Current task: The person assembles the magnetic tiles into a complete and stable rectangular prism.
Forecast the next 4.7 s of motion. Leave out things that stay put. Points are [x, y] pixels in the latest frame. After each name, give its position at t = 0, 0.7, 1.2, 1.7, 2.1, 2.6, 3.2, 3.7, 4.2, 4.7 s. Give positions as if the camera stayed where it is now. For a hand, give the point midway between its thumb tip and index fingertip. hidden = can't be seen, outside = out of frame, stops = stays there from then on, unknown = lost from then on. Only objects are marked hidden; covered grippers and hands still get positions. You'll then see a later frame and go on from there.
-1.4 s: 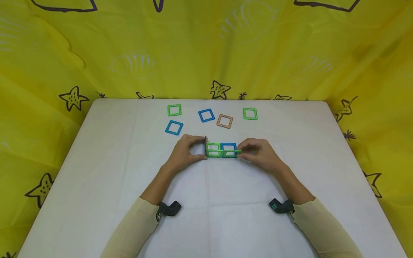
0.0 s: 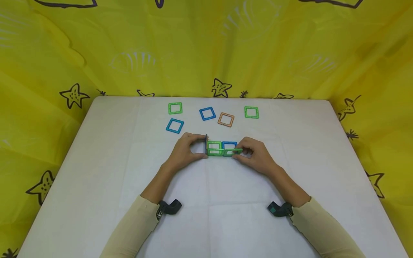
right hand: [237, 155] [236, 155] [236, 156] [236, 156] [236, 156] [236, 156] [237, 156] [233, 155] [227, 155] [228, 155]

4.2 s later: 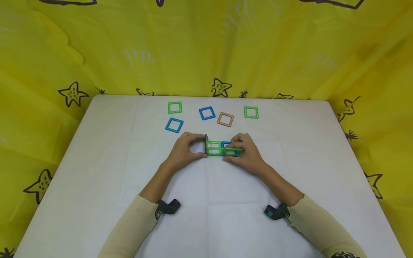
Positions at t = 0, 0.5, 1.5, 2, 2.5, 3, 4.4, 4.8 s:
magnetic tile assembly: [219, 147] [219, 147] [220, 147] [219, 148] [218, 149] [215, 153] [208, 156] [209, 157]
green square magnetic tile: [232, 152] [232, 152] [231, 153] [229, 155] [225, 159] [213, 164] [201, 166] [201, 166]
right hand: [227, 155] [227, 155] [228, 150] [229, 153] [229, 159] [226, 167] [234, 124] [231, 121]

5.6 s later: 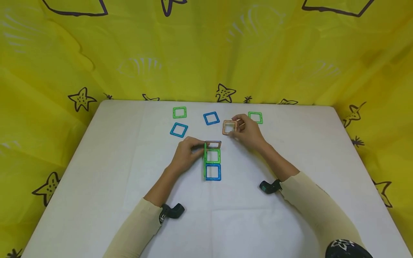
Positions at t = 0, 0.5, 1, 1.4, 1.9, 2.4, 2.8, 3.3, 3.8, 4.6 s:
orange square magnetic tile: [230, 128] [231, 133] [232, 134] [232, 135] [231, 143] [227, 149] [225, 152] [223, 151] stops
right hand: [236, 126] [237, 129] [237, 139] [237, 140] [232, 144] [230, 150] [227, 153] [226, 153] stops

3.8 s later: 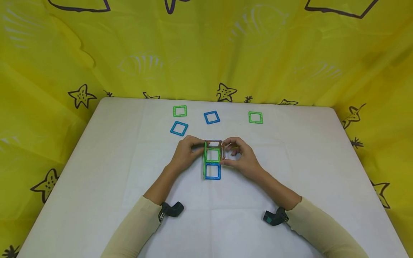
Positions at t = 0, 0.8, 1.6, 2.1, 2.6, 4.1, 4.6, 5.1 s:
right hand: [225, 153] [225, 155] [223, 161] [225, 159] [223, 160] [224, 161] [224, 162] [227, 155]

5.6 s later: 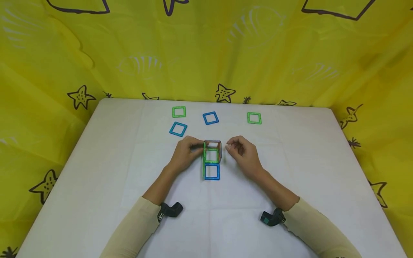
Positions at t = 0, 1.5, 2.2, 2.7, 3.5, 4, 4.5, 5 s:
green square magnetic tile: [254, 118] [250, 123] [251, 127] [252, 134] [242, 147] [234, 161] [226, 167] [224, 169]
right hand: [231, 146] [253, 129] [253, 127] [253, 133] [245, 147] [239, 161] [231, 167] [228, 169]

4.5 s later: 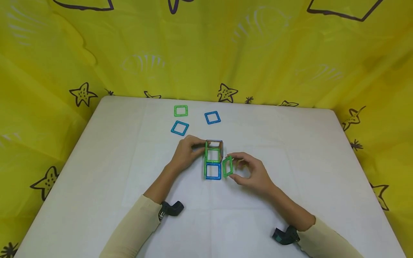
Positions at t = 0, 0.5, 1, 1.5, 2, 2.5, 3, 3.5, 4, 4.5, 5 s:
right hand: [233, 167] [230, 169] [229, 170] [227, 170] [227, 171] [222, 178] stops

